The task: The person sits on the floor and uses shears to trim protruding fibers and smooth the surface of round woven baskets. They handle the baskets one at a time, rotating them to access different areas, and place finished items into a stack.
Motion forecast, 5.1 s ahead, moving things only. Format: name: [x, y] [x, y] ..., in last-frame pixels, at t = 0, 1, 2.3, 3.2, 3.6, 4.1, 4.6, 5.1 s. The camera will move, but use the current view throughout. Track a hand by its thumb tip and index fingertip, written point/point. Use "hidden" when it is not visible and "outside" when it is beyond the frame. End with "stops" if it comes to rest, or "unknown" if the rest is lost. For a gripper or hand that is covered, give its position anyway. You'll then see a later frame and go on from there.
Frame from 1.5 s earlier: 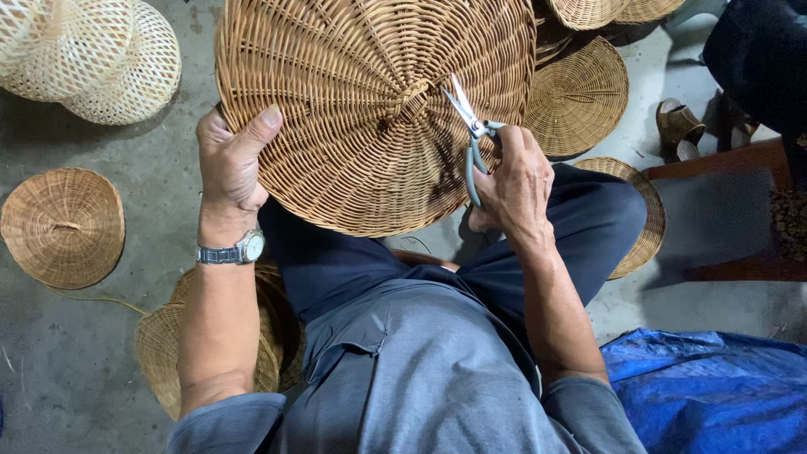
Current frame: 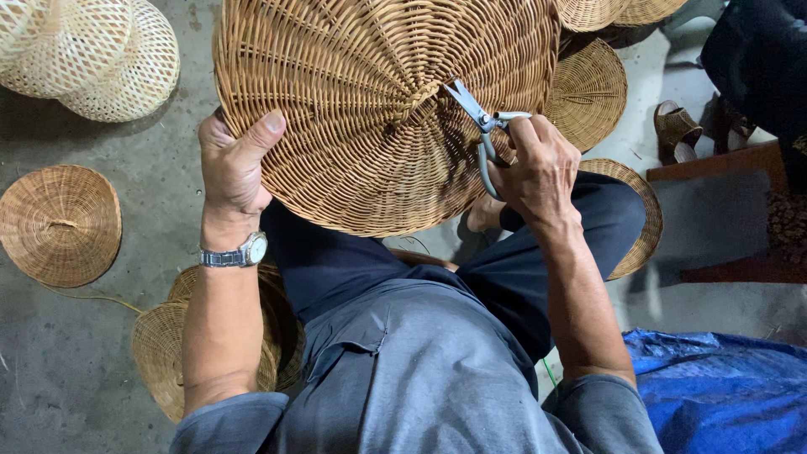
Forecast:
grey-handled shears: [485, 124] [473, 111] [584, 119] [561, 133] [567, 128] [543, 122] [532, 121] [531, 142]
round woven basket lid: [391, 91] [383, 88] [440, 89] [436, 78] [422, 114] [403, 162] [401, 168] [385, 169]
left hand: [277, 119]/[276, 95] [288, 115]/[288, 94] [313, 121]/[322, 96] [345, 123]/[294, 90] [389, 164]/[407, 62] [387, 197]/[414, 96] [387, 164]/[389, 123] [389, 149]/[362, 148]
right hand: [486, 151]/[510, 134] [477, 131]/[496, 115] [562, 140]/[556, 125] [535, 160]/[526, 126] [542, 162]/[537, 142] [534, 173]/[512, 140] [527, 166]/[500, 132] [499, 166]/[509, 161]

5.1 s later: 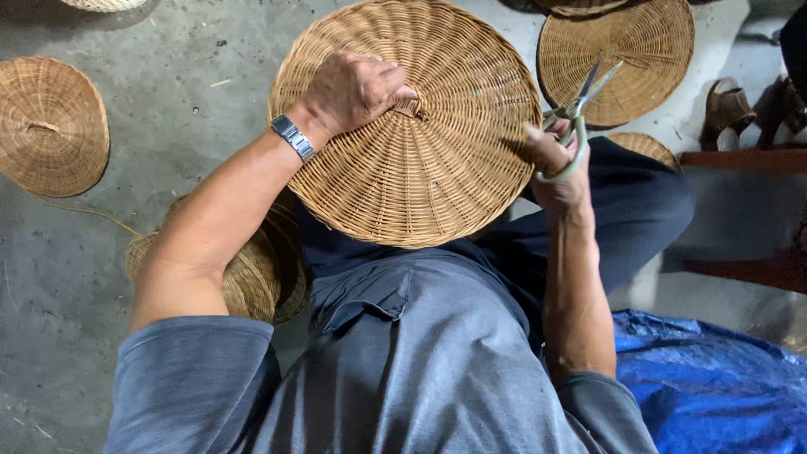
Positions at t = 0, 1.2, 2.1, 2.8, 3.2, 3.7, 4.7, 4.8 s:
grey-handled shears: [574, 111] [561, 108] [583, 109] [498, 113] [499, 92] [569, 115] [461, 41] [450, 37]
round woven basket lid: [406, 120] [400, 118] [420, 111] [425, 103] [435, 98] [418, 40] [305, 24] [291, 31]
left hand: [414, 96]/[383, 91] [411, 102]/[402, 101] unknown
right hand: [532, 133]/[544, 130] [518, 146]/[533, 129] [542, 146]/[543, 109] [463, 138]/[499, 98] [465, 117]/[504, 99] [540, 118]/[554, 125] [425, 69]/[423, 55] [411, 80]/[415, 56]

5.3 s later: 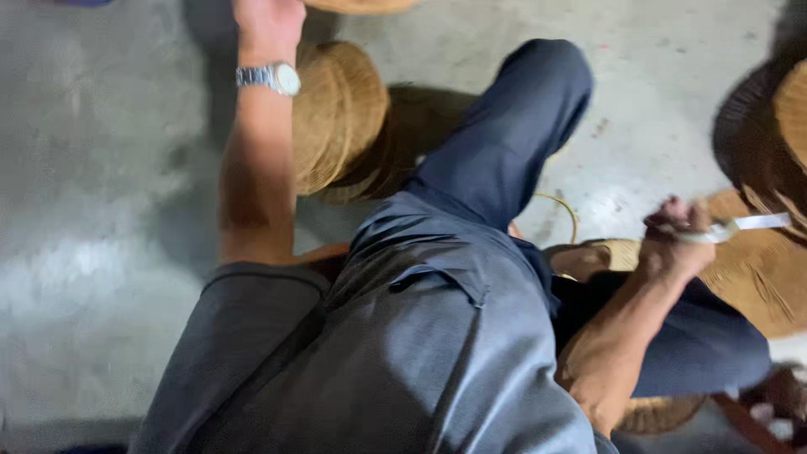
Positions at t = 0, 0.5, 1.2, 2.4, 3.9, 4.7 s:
grey-handled shears: [721, 228] [698, 219] [692, 229] [733, 223] [699, 250] [768, 261]
round woven basket lid: [381, 79] [250, 106] [280, 107] hidden hidden hidden
round woven basket lid: [794, 111] [794, 111] [794, 111] [794, 111] [758, 146] outside
right hand: [703, 204]/[694, 203] [681, 191]/[665, 198] [676, 198]/[659, 205] [698, 230]/[723, 245] [689, 270]/[709, 273] [746, 246]/[733, 265]

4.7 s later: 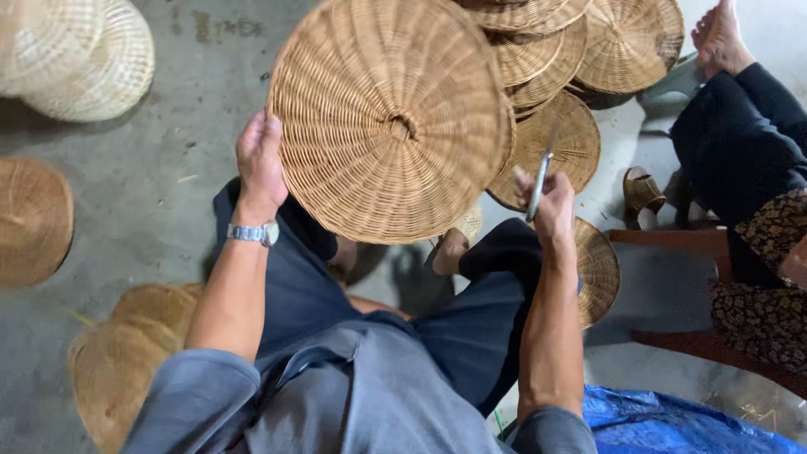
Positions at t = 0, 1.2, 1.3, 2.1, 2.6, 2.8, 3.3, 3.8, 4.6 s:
grey-handled shears: [545, 164] [532, 214] [526, 213] [514, 211] [522, 203] [524, 196] [538, 171] [557, 162] [411, 145]
round woven basket lid: [391, 121] [381, 173] [381, 175] [371, 185] [365, 183] [368, 187] [375, 190] [377, 207] [362, 203]
left hand: [274, 119]/[286, 108] [411, 158]/[332, 105] [402, 156]/[330, 109] [358, 173]/[343, 148] [372, 176]/[347, 143] [386, 181]/[379, 167] [386, 221]/[384, 193] [400, 239]/[387, 215] [398, 230]/[389, 223]
right hand: [520, 170]/[534, 181] [493, 227]/[497, 195] [489, 226]/[491, 197] [483, 222]/[483, 195] [497, 218]/[482, 197] [503, 213]/[488, 192] [520, 194]/[509, 178] [522, 167]/[554, 168] [422, 150]/[433, 147]

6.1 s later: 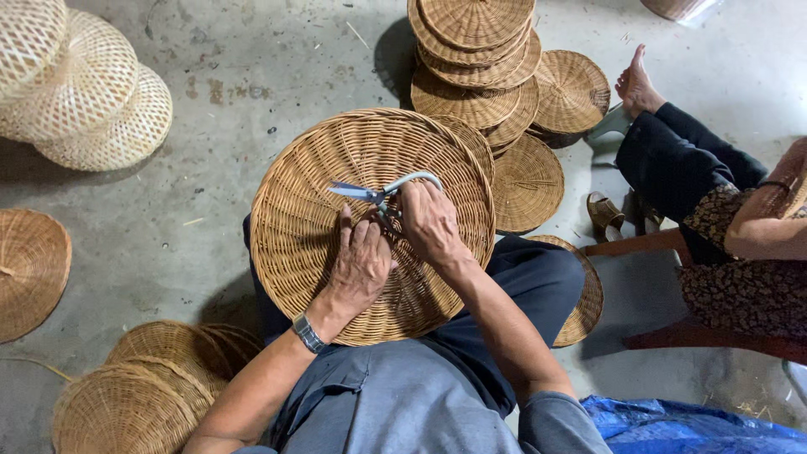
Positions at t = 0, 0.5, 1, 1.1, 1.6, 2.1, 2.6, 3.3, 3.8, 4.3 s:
grey-handled shears: [381, 198] [386, 199] [438, 182] [452, 192] [444, 224] [444, 217] [444, 221] [444, 219] [443, 218] [486, 229]
round woven basket lid: [373, 224] [372, 225] [373, 212] [374, 211] [373, 211] [374, 209] [374, 209] [372, 210] [372, 209] [355, 204]
left hand: [397, 260]/[380, 245] [396, 258]/[380, 251] [392, 250]/[382, 241] [390, 246]/[381, 243] [385, 235]/[380, 244] [385, 235]/[381, 243] [386, 234]/[381, 244] [384, 234]/[379, 243] [385, 233]/[380, 243] [377, 238]/[356, 227]
right hand: [404, 194]/[406, 194] [404, 198]/[410, 198] [417, 208]/[432, 193] [426, 219]/[443, 202] [461, 242]/[471, 221] [456, 242]/[471, 224] [457, 242]/[472, 233] [455, 242]/[471, 227] [457, 244]/[469, 225] [458, 249]/[492, 237]

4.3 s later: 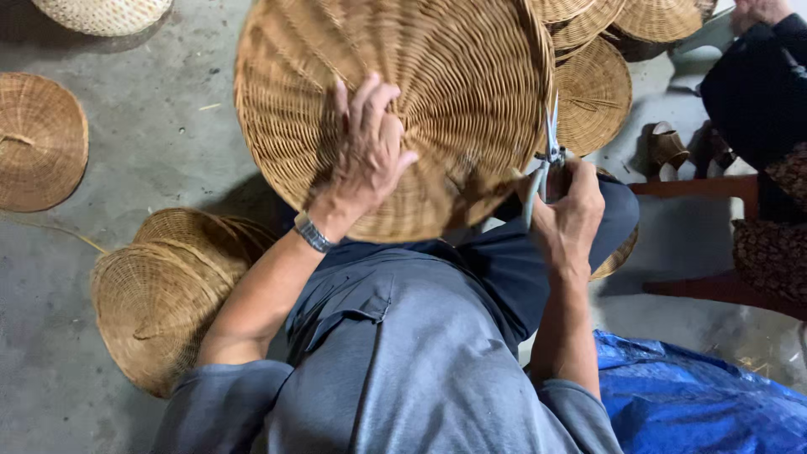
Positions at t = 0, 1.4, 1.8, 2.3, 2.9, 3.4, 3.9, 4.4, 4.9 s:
grey-handled shears: [552, 156] [438, 170] [436, 165] [435, 163] [438, 165] [537, 152] [541, 133] [546, 125] [545, 124]
round woven basket lid: [396, 103] [387, 108] [386, 107] [383, 113] [381, 113] [383, 120] [384, 125] [392, 137] [392, 134]
left hand: [416, 150]/[394, 133] [402, 128]/[393, 128] [400, 128]/[391, 129] [403, 132]/[393, 135] [402, 131]/[392, 133] [399, 127]/[387, 126] [399, 130]/[388, 130] [416, 114]/[376, 79] [384, 72]/[369, 38]
right hand: [512, 176]/[557, 166] [424, 191]/[439, 204] [421, 181]/[432, 197] [416, 187]/[459, 191] [422, 192]/[460, 191] [507, 162]/[512, 162] [505, 152]/[548, 152] [505, 149]/[524, 139] [504, 148]/[521, 137]

